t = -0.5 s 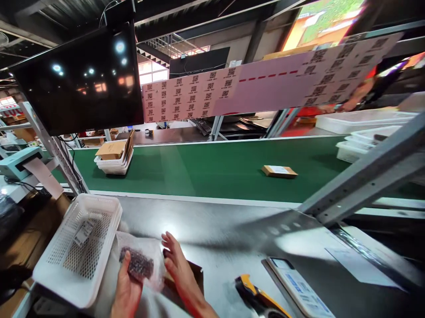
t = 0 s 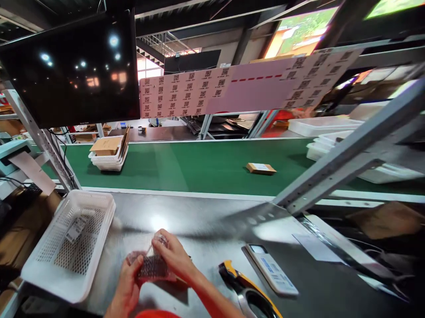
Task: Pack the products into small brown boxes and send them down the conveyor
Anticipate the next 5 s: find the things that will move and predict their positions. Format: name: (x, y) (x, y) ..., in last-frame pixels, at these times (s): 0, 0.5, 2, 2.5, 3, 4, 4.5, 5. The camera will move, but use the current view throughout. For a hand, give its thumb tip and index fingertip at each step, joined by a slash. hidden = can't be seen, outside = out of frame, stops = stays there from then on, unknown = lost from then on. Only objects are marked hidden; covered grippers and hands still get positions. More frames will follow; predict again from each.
small black product box: (153, 268) (165, 259) hidden (172, 275) hidden hidden hidden hidden
clear bubble wrap pouch: (151, 264) (164, 255) hidden (172, 274) hidden hidden hidden hidden
small brown cardboard box: (178, 281) (178, 281) (170, 267) (171, 270) (176, 273) (159, 280) (158, 284) (160, 285)
yellow and black tape dispenser: (246, 290) (246, 290) (246, 290) (246, 290) (246, 290) (170, 286) (172, 290) (173, 288)
left hand: (142, 256)/(141, 250) (158, 250)/(155, 243) (153, 266)/(151, 249) (171, 280)/(170, 281) (160, 272)/(165, 260) (157, 283)/(158, 266) (161, 271)/(163, 284) (151, 266)/(156, 272)
right hand: (152, 239)/(156, 245) (174, 253)/(169, 253) unknown

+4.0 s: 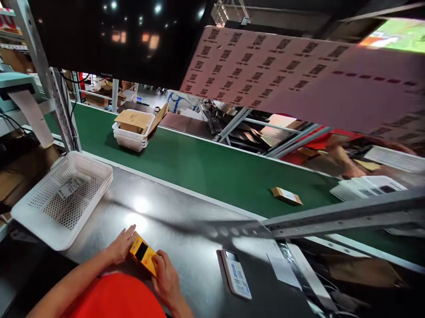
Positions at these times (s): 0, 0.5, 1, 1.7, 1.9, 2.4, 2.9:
left hand: (133, 249)/(138, 236) (140, 241)/(138, 251) (131, 234)/(134, 239) (130, 229)/(132, 237) (131, 231)/(131, 239) (131, 239)/(136, 236) (128, 254)/(144, 235)
right hand: (157, 276)/(151, 259) (158, 279)/(151, 260) (158, 284)/(148, 257) (154, 274)/(145, 251) (153, 273)/(145, 250) (153, 271)/(145, 248) (148, 267)/(142, 245)

